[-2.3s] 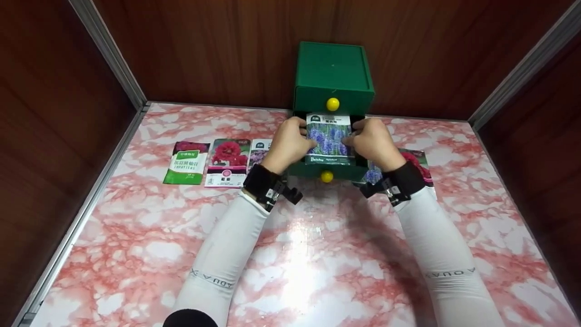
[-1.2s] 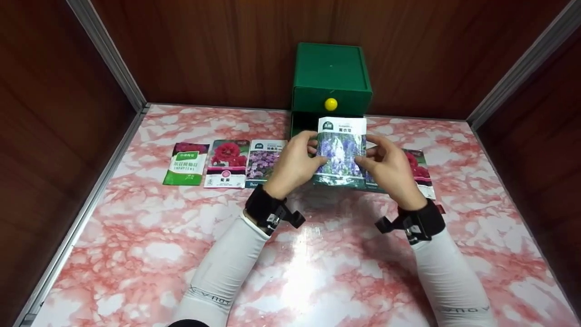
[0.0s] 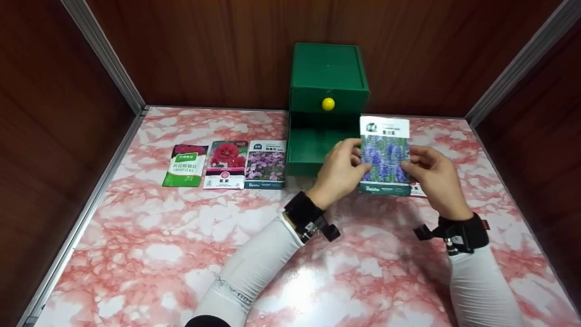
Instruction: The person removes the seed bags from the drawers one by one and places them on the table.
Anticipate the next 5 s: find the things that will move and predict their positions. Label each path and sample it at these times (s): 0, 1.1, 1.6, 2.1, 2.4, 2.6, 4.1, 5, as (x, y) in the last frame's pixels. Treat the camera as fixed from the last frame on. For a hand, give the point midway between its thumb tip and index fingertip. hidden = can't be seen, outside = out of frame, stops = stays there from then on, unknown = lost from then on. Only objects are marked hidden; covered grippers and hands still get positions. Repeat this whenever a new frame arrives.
lavender seed packet: (385, 155) (434, 156) (443, 167) (454, 173) (452, 173) (452, 172) (449, 177) (449, 177)
left hand: (371, 149) (418, 174) (418, 192) (418, 202) (414, 205) (413, 205) (400, 184) (313, 94)
right hand: (410, 150) (455, 154) (463, 160) (472, 169) (474, 168) (474, 167) (469, 157) (387, 153)

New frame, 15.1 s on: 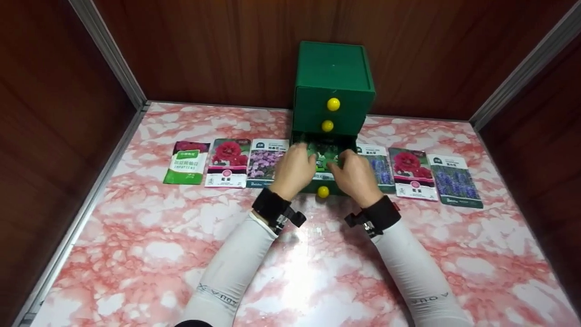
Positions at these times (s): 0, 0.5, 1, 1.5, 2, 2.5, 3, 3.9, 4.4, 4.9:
green gourd seed packet: (321, 160) (321, 158) (319, 157) (319, 157) (320, 157) (321, 155) (321, 156) (301, 175) (281, 188) (271, 199)
left hand: (314, 148) (317, 160) (315, 163) (314, 162) (317, 158) (308, 151) (304, 151) (286, 166) (266, 178) (255, 193)
right hand: (338, 160) (336, 164) (335, 165) (335, 166) (337, 162) (344, 156) (348, 155) (326, 174) (307, 189) (294, 200)

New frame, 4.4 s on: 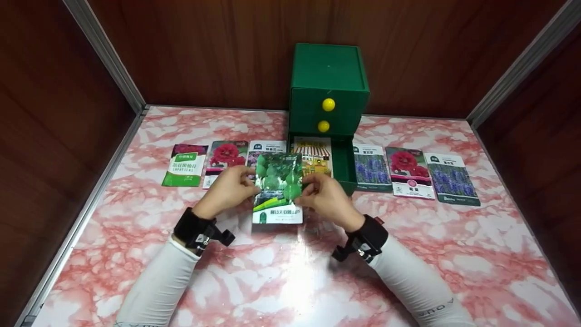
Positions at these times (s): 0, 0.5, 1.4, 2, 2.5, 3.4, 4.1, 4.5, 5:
green gourd seed packet: (278, 188) (267, 199) (261, 213) (256, 216) (255, 217) (260, 223) stops
left hand: (263, 178) (252, 194) (247, 214) (244, 217) (245, 218) (251, 196) (286, 158) (306, 152) (313, 165)
right hand: (303, 189) (291, 200) (283, 217) (283, 220) (284, 223) (307, 187) (341, 155) (336, 153) (335, 159)

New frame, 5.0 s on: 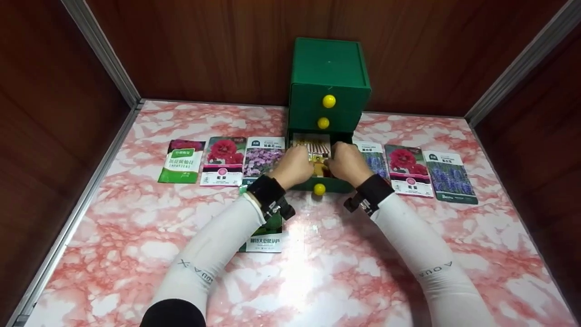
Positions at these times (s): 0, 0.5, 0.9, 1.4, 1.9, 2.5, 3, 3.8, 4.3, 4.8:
yellow seed packet with striped awning picture: (315, 154) (315, 152) (316, 151) (315, 152) (317, 152) (319, 154) (318, 165) (316, 185) (315, 195) (314, 208)
left hand: (312, 163) (319, 164) (318, 163) (318, 163) (310, 155) (302, 144) (303, 156) (297, 173) (299, 185) (298, 198)
right hand: (334, 156) (334, 157) (334, 159) (334, 159) (337, 151) (341, 148) (341, 159) (340, 177) (339, 189) (339, 201)

